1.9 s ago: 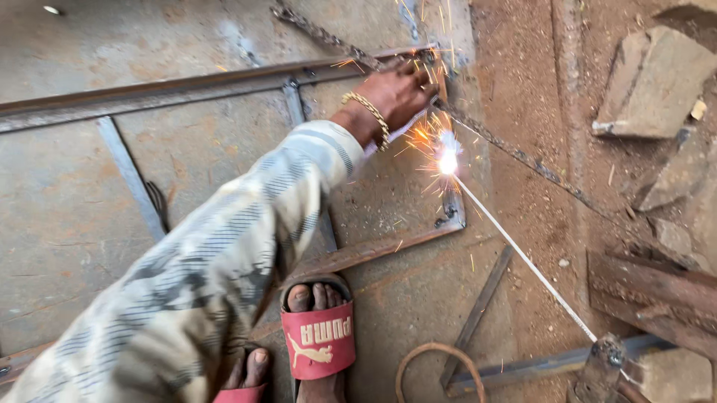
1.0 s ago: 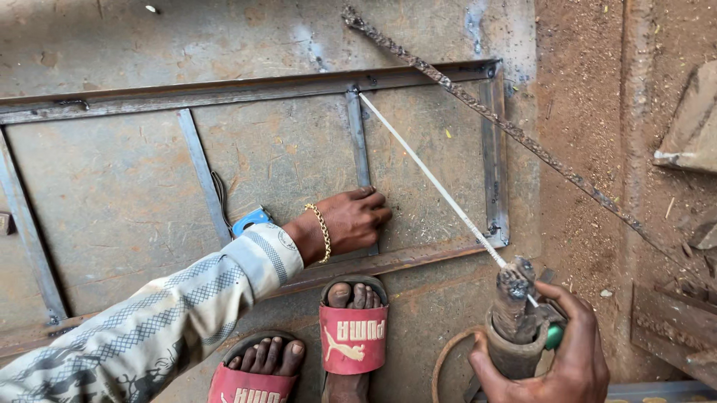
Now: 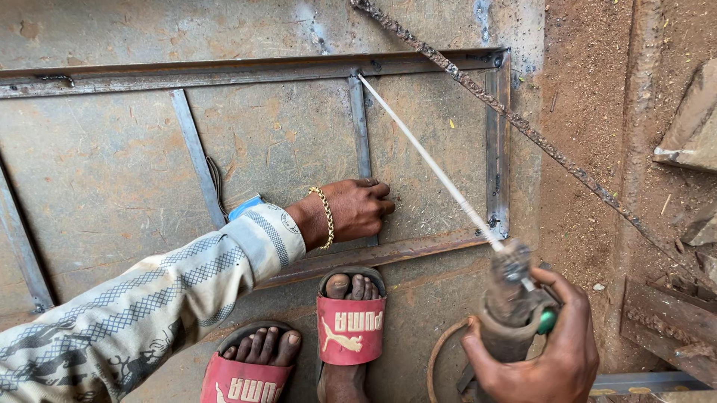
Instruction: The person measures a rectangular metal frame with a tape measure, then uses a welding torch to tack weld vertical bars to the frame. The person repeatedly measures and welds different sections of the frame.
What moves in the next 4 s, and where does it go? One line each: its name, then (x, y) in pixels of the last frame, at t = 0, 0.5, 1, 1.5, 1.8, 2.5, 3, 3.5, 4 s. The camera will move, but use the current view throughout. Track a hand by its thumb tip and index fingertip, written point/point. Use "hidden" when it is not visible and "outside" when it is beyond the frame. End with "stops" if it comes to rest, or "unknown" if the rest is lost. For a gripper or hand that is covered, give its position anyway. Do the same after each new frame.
welding electrode holder with rod: (512, 313) (508, 318) (512, 312) (504, 318) (505, 317) (503, 320) (502, 317) (536, 327) (562, 374)
right hand: (477, 324)/(544, 272) (478, 322)/(545, 275) (479, 318)/(545, 271) (474, 321)/(539, 273) (475, 319)/(540, 271) (476, 318)/(538, 271) (473, 318)/(535, 271) (490, 335)/(562, 288) (550, 368)/(532, 325)

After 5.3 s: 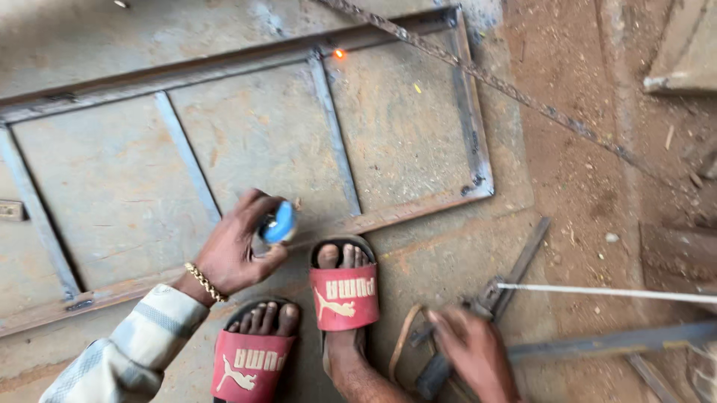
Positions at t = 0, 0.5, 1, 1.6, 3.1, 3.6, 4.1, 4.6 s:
blue tape measure: (278, 223) (322, 284) (244, 276) (152, 241) (208, 253) stops
flat steel crossbar: (336, 134) (336, 134) (336, 134) (336, 134) (336, 134) (340, 145) (343, 147) (344, 149)
left hand: (283, 251)/(284, 201) (346, 302)/(326, 247) (285, 284)/(261, 232) (178, 242)/(178, 233) (225, 246)/(223, 240) (226, 244)/(224, 236) stops
right hand: (433, 318)/(434, 331) (332, 284)/(333, 266) (378, 237)/(384, 210) (472, 184)/(479, 186) (364, 283)/(370, 272) (356, 223)/(377, 215) (361, 214)/(376, 213) (362, 213)/(377, 212)

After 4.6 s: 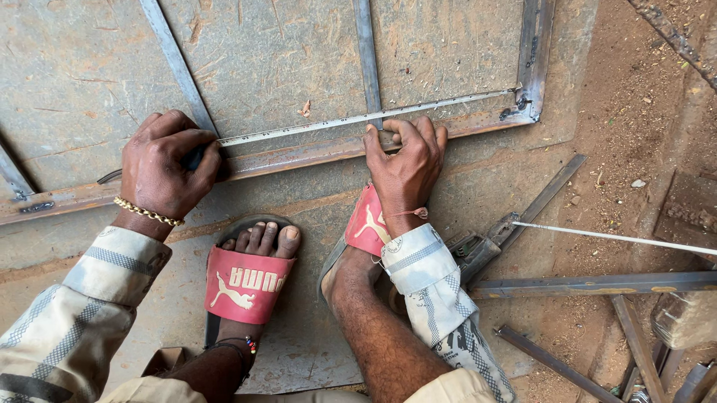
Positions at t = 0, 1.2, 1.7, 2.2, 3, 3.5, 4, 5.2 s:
welding electrode holder with rod: (481, 253) (481, 253) (481, 253) (481, 253) (481, 253) (473, 263) (572, 311) (631, 325)
blue tape measure: (195, 157) (198, 158) (201, 157) (192, 152) (194, 152) (218, 119) (231, 117) (231, 117)
flat steel crossbar: (366, 43) (367, 35) (368, 28) (361, 32) (361, 33) (361, 33) (357, 24) (372, 39)
left hand: (214, 149)/(211, 140) (222, 150)/(221, 141) (225, 150)/(224, 141) (210, 145)/(205, 140) (212, 148)/(209, 137) (246, 113)/(225, 71) (356, 172)/(364, 128) (262, 179)/(276, 151)
right hand: (370, 130)/(387, 130) (378, 132)/(393, 132) (380, 132)/(397, 130) (362, 132)/(385, 128) (454, 221)/(481, 210) (447, 263)/(464, 254) (518, 289)/(494, 264) (650, 297)/(629, 291)

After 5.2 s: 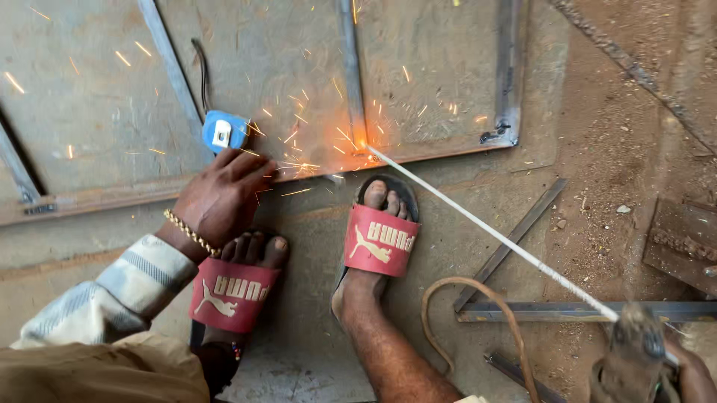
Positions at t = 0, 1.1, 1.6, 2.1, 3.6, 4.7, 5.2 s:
welding electrode holder with rod: (633, 360) (602, 375) (605, 376) (613, 381) (551, 309) (469, 244) (456, 230)
left hand: (256, 192)/(270, 167) (263, 190)/(275, 164) (261, 191)/(275, 165) (264, 199)/(277, 164) (289, 149)/(309, 118) (223, 191)/(229, 151) unknown
right hand: (654, 332)/(632, 325) (611, 379)/(621, 334) (611, 385)/(612, 339) (592, 374)/(610, 332) (559, 309)/(525, 257) (451, 242)/(459, 234) (419, 206)/(438, 188)

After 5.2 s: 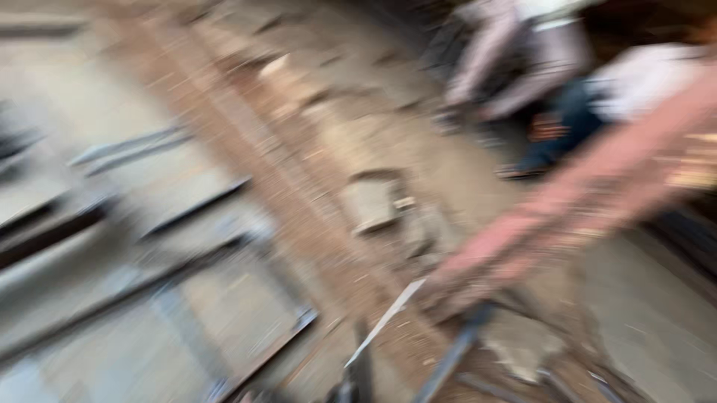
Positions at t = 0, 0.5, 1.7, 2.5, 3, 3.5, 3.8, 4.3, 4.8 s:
welding electrode holder with rod: (342, 392) hidden outside stops
blue tape measure: outside outside outside outside (275, 340) (235, 368) (227, 377) (223, 380) (217, 382)
flat steel crossbar: hidden hidden (104, 396) outside outside outside (94, 402) outside outside
right hand: (318, 402)/(327, 378) outside/(157, 400) outside outside (277, 349)/(281, 338) (238, 375)/(244, 362) (231, 381)/(238, 370) (229, 384)/(233, 376) (224, 385)/(227, 378)

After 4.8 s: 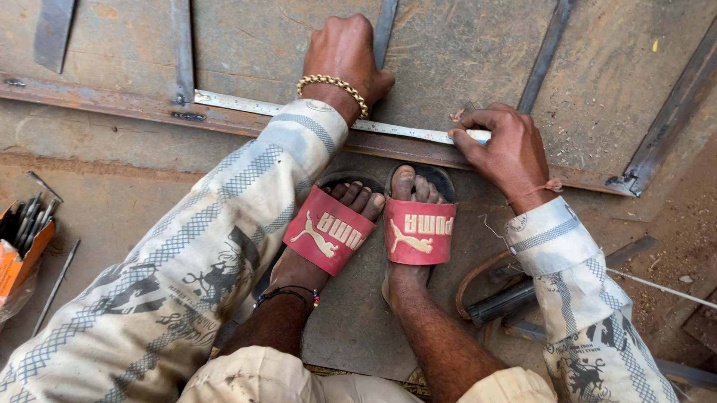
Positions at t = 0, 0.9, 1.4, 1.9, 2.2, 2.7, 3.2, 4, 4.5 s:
blue tape measure: (475, 137) (617, 173) (583, 165) (582, 163) (582, 164) (614, 180) (552, 220) (482, 232) (486, 157)
flat steel crossbar: (382, 37) (375, 43) (367, 47) (363, 45) (362, 39) (374, 24) (376, 20) (374, 25) (371, 20)
left hand: (380, 74)/(360, 49) (364, 67)/(349, 43) (358, 63)/(342, 48) (353, 65)/(339, 51) (351, 69)/(336, 58) (369, 80)/(345, 65) (376, 79)/(346, 59) (374, 78)/(350, 65) (309, 138)/(312, 137)
right hand: (457, 131)/(462, 126) (586, 172)/(596, 165) (560, 163)/(567, 157) (557, 162)/(567, 154) (558, 161)/(567, 154) (590, 175)/(594, 171) (537, 203)/(537, 199) (479, 212)/(482, 204) (434, 175)/(439, 163)

